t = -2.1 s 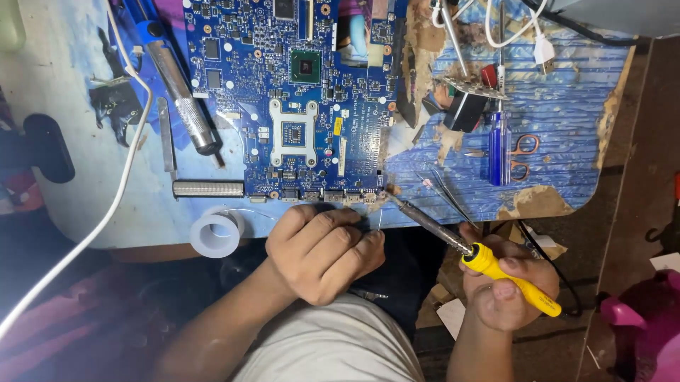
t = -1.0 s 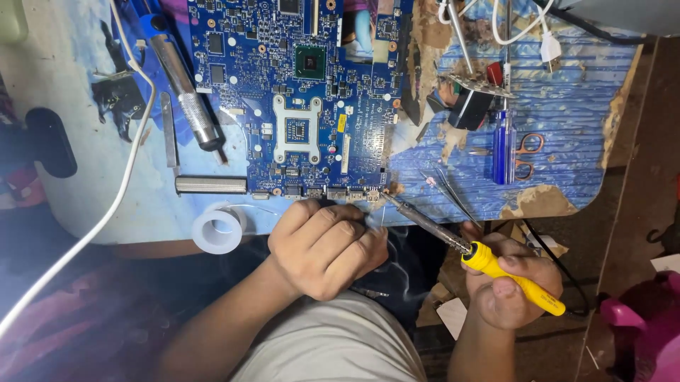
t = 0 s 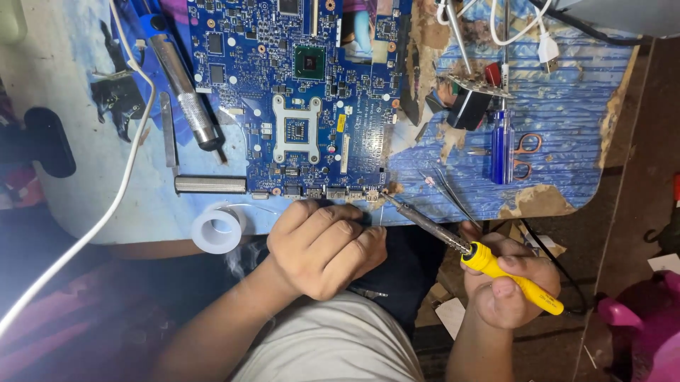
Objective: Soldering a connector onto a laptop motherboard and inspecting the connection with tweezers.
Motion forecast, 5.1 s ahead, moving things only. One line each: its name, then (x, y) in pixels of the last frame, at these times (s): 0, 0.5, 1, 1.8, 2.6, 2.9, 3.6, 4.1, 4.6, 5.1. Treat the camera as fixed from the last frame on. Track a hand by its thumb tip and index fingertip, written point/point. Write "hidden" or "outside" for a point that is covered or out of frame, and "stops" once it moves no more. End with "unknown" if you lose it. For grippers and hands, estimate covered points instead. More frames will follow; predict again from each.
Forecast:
thin silver solder wire: (381, 214) (381, 215) (380, 215) (231, 200) (373, 195) (376, 195) stops
left hand: (382, 225)/(363, 241) (380, 223)/(363, 240) (379, 224)/(361, 242) (352, 216)/(365, 219) (356, 192)/(356, 198) (360, 189)/(357, 199) (368, 197)/(362, 194) (367, 193)/(359, 195) stops

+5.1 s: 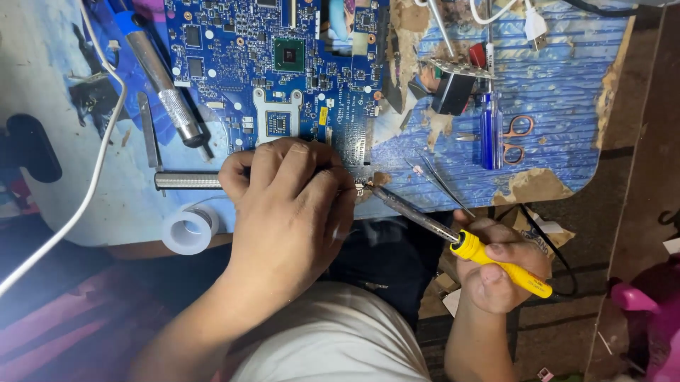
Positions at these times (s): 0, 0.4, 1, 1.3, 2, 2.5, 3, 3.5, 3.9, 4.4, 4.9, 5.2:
yellow-handled soldering iron: (461, 242) (461, 241) (460, 243) (460, 242) (461, 242) (460, 243) (463, 241) (459, 245) (459, 243) (468, 239) (466, 230) (465, 228)
blue laptop motherboard: (283, 80) (283, 80) (283, 80) (283, 80) (283, 80) (283, 80) (283, 80) (283, 80) (283, 80) (283, 80) (283, 80) (286, 106)
thin silver solder wire: (359, 186) (359, 185) (359, 186) (359, 185) (359, 184) (359, 184) (357, 185) (358, 186) (357, 185) (324, 200) (170, 217) (170, 217)
left hand: (347, 179)/(340, 183) (348, 176)/(337, 182) (349, 181)/(340, 182) (348, 178)/(337, 186) (349, 177)/(339, 186) (350, 177)/(340, 184) (347, 175)/(337, 185) (346, 175)/(337, 184) (349, 177)/(340, 183) (315, 203)/(305, 197) (296, 187)/(293, 173) (341, 202)/(323, 174)
right hand: (493, 267)/(489, 252) (490, 266)/(488, 252) (491, 268)/(489, 253) (489, 270)/(489, 253) (491, 267)/(490, 254) (490, 269)/(488, 253) (494, 267)/(496, 251) (489, 272)/(488, 254) (490, 270)/(488, 253) (498, 263)/(501, 248) (490, 254)/(493, 238) (491, 253)/(495, 236)

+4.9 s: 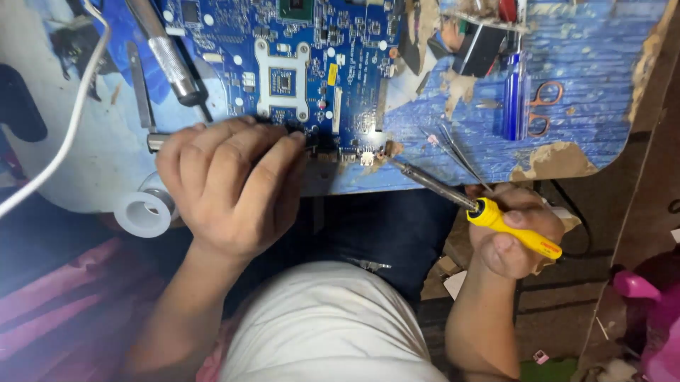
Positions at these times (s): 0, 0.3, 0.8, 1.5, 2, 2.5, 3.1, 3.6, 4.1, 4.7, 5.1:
yellow-handled soldering iron: (479, 209) (478, 207) (472, 207) (470, 206) (470, 205) (472, 205) (472, 204) (486, 201) (513, 220) (535, 220) (537, 220)
blue laptop motherboard: (289, 53) (291, 67) (288, 54) (289, 52) (289, 51) (288, 52) (288, 53) (288, 43) (285, 37) stops
left hand: (301, 153)/(298, 139) (350, 172)/(332, 140) (359, 160)/(343, 144) (358, 158)/(337, 147) (362, 156)/(336, 145) (360, 158)/(337, 145) (354, 156)/(337, 146) (360, 158)/(340, 144) (353, 156)/(339, 159) (361, 157)/(346, 153) (358, 156)/(352, 158)
right hand: (504, 235)/(508, 218) (504, 234)/(509, 217) (499, 234)/(503, 217) (495, 231)/(499, 215) (497, 230)/(499, 214) (496, 231)/(499, 214) (498, 231)/(504, 215) (514, 234)/(524, 216) (536, 249)/(548, 235) (555, 252)/(566, 240) (559, 252)/(569, 240)

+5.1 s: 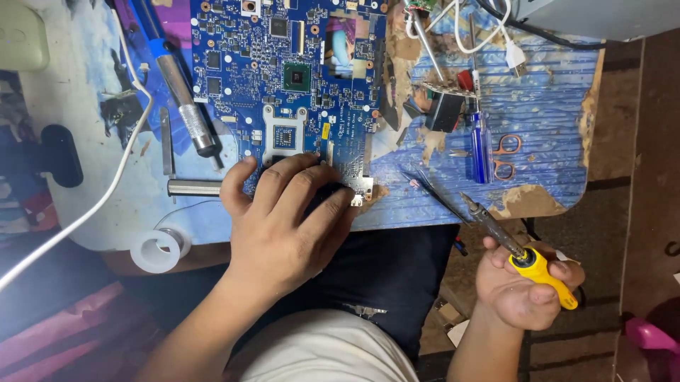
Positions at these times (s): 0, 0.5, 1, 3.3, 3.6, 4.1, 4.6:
yellow-handled soldering iron: (521, 256) (521, 256) (590, 252) hidden hidden hidden hidden
left hand: (349, 195)/(344, 196) (347, 196)/(349, 192) (369, 192)/(359, 194) (364, 197)/(349, 192) (335, 195)/(331, 188) (326, 199)/(328, 184) (336, 202)/(331, 184)
right hand: (545, 286)/(551, 273) (543, 285)/(550, 274) (636, 314)/(629, 279) unknown

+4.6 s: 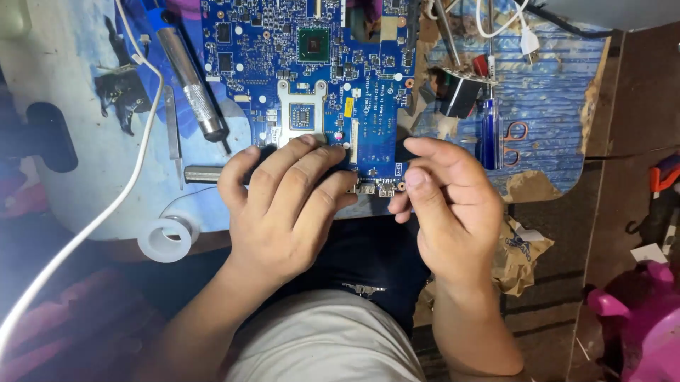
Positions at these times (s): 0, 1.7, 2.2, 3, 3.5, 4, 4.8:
blue laptop motherboard: (308, 74) (405, 46) (518, 23) (487, 158) (420, 271) (427, 297) (477, 278)
white solder spool: (167, 238) (167, 238) (167, 238) (167, 238) (167, 238) (167, 238) (189, 234)
thin silver solder wire: (193, 193) (193, 193) (193, 193) (193, 193) (193, 193) (193, 193) (221, 173)
left hand: (357, 191)/(349, 172) (267, 153)/(246, 100) (303, 144)/(257, 42) (324, 163)/(366, 115) (331, 233)/(366, 210) (355, 257)/(388, 240) (247, 243)/(192, 194)

